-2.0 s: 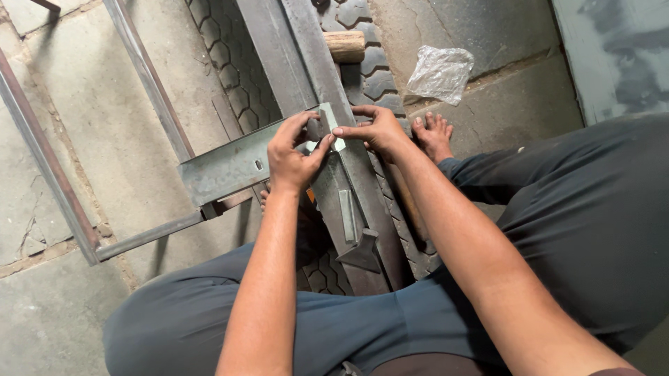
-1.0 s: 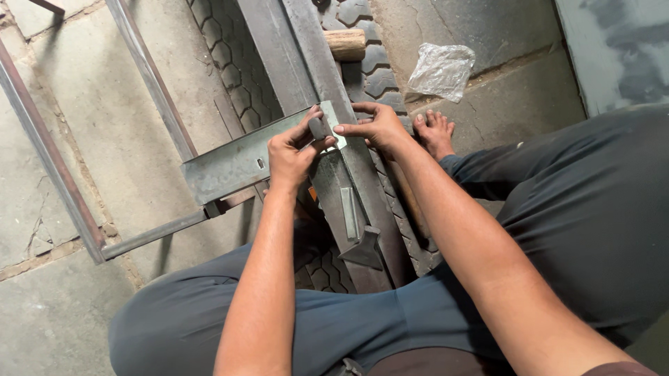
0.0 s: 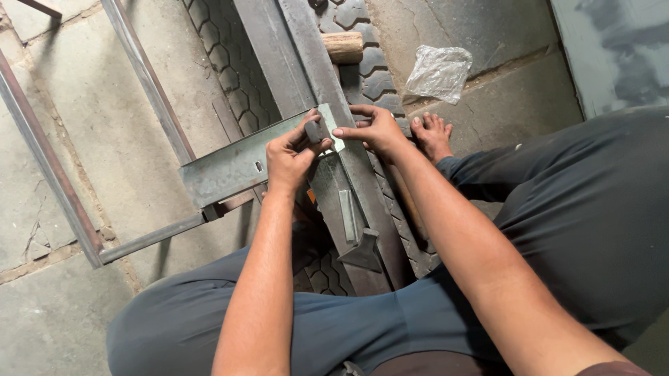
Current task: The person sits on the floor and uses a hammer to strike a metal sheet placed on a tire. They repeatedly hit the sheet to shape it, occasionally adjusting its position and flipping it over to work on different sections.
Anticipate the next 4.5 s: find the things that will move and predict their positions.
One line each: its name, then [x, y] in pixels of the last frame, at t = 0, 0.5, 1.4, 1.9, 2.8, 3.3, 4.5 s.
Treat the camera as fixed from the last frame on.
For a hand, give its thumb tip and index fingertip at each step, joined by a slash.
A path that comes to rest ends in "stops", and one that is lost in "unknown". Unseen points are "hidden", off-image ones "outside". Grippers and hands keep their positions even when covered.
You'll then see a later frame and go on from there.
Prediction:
ball-peen hammer: [405, 197] [398, 173] [416, 133] [401, 139] [373, 143] [367, 151] [352, 87]
left hand: [328, 143]/[318, 116] [330, 142]/[318, 117] [332, 138]/[320, 110] [334, 140]/[320, 114] [337, 132]/[322, 109] [336, 131]/[324, 112] [279, 153]/[274, 174]
right hand: [339, 133]/[343, 113] [393, 182]/[405, 166] [413, 149]/[417, 154] [394, 161]/[407, 151] [392, 157]/[406, 140] [385, 156]/[406, 157] [331, 122]/[357, 109]

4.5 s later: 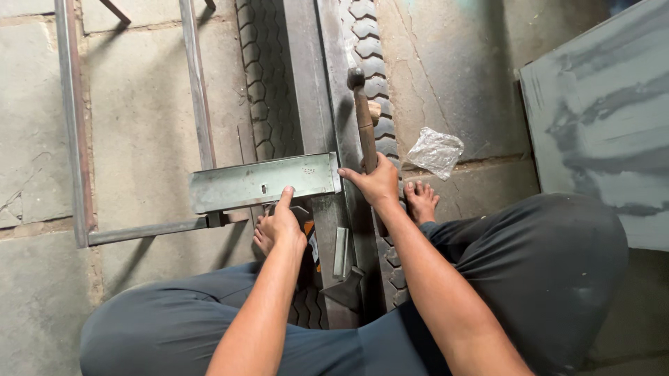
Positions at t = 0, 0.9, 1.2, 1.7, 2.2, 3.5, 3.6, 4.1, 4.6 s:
ball-peen hammer: [369, 149] [371, 149] [372, 146] [369, 150] [369, 151] [398, 176] [385, 160] [380, 162] [406, 186]
wide-bladed steel chisel: hidden [299, 208] [294, 175] [322, 171] [328, 169] [331, 164] [331, 166] stops
left hand: [288, 187]/[275, 205] [283, 192]/[285, 194] [296, 158]/[301, 158] [333, 182]/[326, 160] [341, 180]/[329, 159] [349, 176]/[335, 157] [349, 175]/[334, 158] [353, 176]/[334, 169] [347, 177]/[332, 159]
right hand: [341, 172]/[364, 167] [344, 175]/[366, 169] [344, 174]/[365, 167] [343, 176]/[363, 170] [343, 177]/[364, 171] [382, 193]/[397, 215] [385, 196]/[395, 216] [384, 181]/[406, 209] [393, 191]/[406, 219]

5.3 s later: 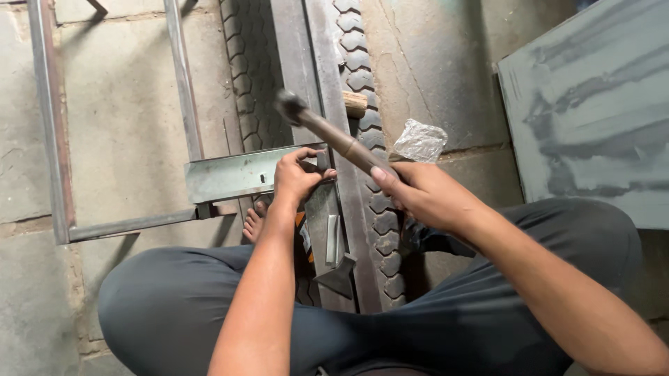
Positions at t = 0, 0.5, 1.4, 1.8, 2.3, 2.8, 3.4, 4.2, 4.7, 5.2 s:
grey-green sheet metal channel: [258, 173] [258, 175] [281, 168] [281, 163] [283, 159] [281, 157] [287, 152] [277, 154] [282, 154] [273, 149]
ball-peen hammer: [371, 165] [388, 168] [378, 203] stops
wooden mallet: [354, 106] [354, 106] [354, 106] [351, 103] [438, 91] [456, 121] [438, 134] [406, 141] [401, 140] [394, 146]
wide-bladed steel chisel: [319, 162] [315, 163] [332, 161] [333, 156] [337, 145] [337, 143] [341, 142] [330, 137] stops
left hand: [333, 174]/[321, 156] [331, 177]/[319, 155] [348, 176]/[326, 145] [343, 162]/[326, 143] [346, 146]/[326, 135] [341, 145]/[323, 138] [347, 144]/[328, 135] [336, 137]/[317, 126] [347, 163]/[319, 126] [340, 164]/[319, 130]
right hand: [380, 174]/[396, 200] [386, 171]/[392, 189] [329, 151]/[337, 144] [332, 146]/[338, 144] [415, 140]/[416, 137] [434, 163]/[434, 149] [433, 170]/[418, 177] [407, 172]/[401, 164] [404, 172]/[396, 160] [402, 179]/[395, 177]

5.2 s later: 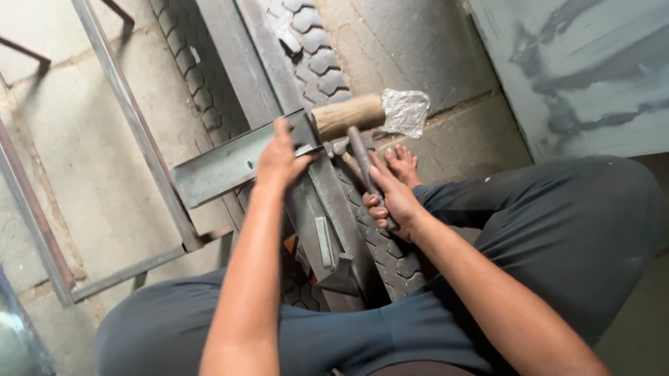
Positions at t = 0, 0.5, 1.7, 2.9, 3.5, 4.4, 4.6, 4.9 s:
grey-green sheet metal channel: [245, 160] [250, 154] [251, 151] [268, 148] [251, 152] [208, 186] [230, 186] [232, 184]
wooden mallet: [354, 135] [365, 150] [361, 141] [412, 108] [356, 121] [330, 145] stops
wide-bladed steel chisel: [299, 133] [304, 133] [309, 131] [323, 121] [305, 129] [265, 162] [281, 163] [275, 160]
left hand: [318, 157]/[287, 128] [320, 157]/[296, 125] [322, 156]/[297, 123] [331, 127]/[307, 121] [322, 153]/[297, 114] [283, 185]/[257, 152] [295, 175]/[274, 153] [290, 161]/[254, 147]
right hand: [381, 161]/[376, 159] [382, 174]/[371, 172] [377, 179]/[374, 165] [415, 133]/[404, 131] [379, 156]/[374, 137] [342, 188]/[347, 157] [343, 207]/[335, 173] [348, 192]/[358, 175]

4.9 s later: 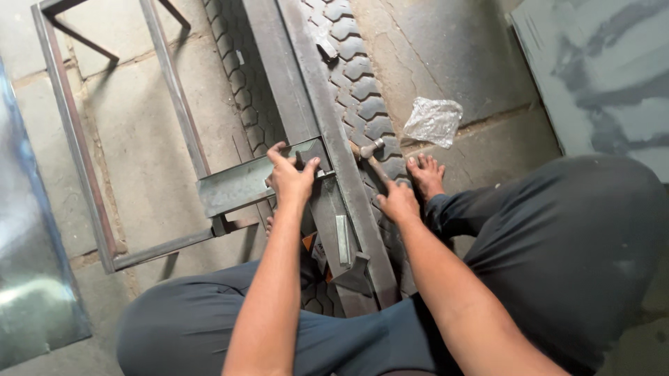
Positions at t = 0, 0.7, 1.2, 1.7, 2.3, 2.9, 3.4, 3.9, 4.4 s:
grey-green sheet metal channel: [262, 179] [271, 173] [269, 170] [268, 169] [272, 168] [262, 174] stops
ball-peen hammer: [392, 189] [406, 157] [391, 140] [327, 159] [237, 126] [428, 207] [443, 207] [442, 208] [446, 212]
wide-bladed steel chisel: [304, 159] [316, 157] [316, 153] [313, 149] [318, 151] [309, 143] [280, 160] [288, 151] [297, 156]
left hand: [318, 161]/[286, 145] [336, 145]/[323, 155] [338, 142]/[327, 154] [335, 142]/[327, 150] [339, 144]/[328, 154] [326, 134]/[314, 146] [268, 128]/[270, 135] [296, 138]/[283, 141] [311, 148]/[300, 148]
right hand: [373, 196]/[384, 180] [411, 160]/[430, 163] [413, 135]/[424, 148] [346, 142]/[383, 155] [321, 129]/[355, 146] [437, 180]/[444, 208] [442, 177]/[450, 197] [443, 180]/[451, 199] [444, 185]/[454, 201]

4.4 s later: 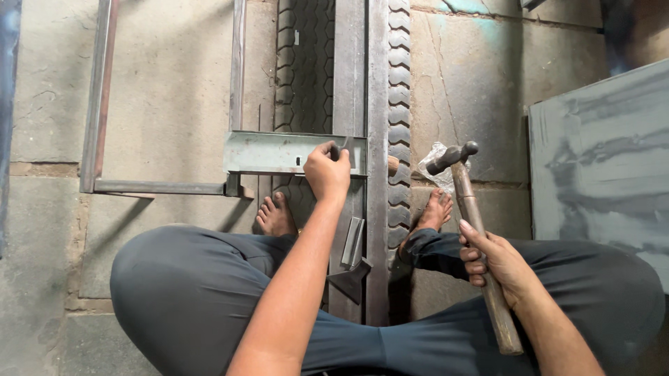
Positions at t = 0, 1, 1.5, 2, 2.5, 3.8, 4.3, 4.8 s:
grey-green sheet metal channel: [295, 155] [292, 153] [292, 155] [291, 157] [297, 159] [296, 158] [279, 155] [280, 158]
ball-peen hammer: [481, 245] [415, 179] [418, 177] [408, 181] [477, 236] [438, 227] [443, 174] [421, 174]
wide-bladed steel chisel: [338, 150] [353, 154] [347, 159] [346, 158] [344, 124] [346, 230] stops
left hand: [345, 149]/[333, 145] [363, 156]/[352, 160] [364, 157]/[347, 157] [361, 160]/[346, 158] [344, 128]/[334, 128] [341, 194]/[329, 119] [326, 197]/[319, 132] [325, 196]/[320, 136]
right hand: [465, 224]/[465, 241] [402, 183]/[411, 184] [401, 175]/[413, 188] [396, 184]/[416, 201] [478, 217]/[461, 240] [430, 219]/[427, 241] [418, 177]/[439, 174] [400, 180]/[413, 172]

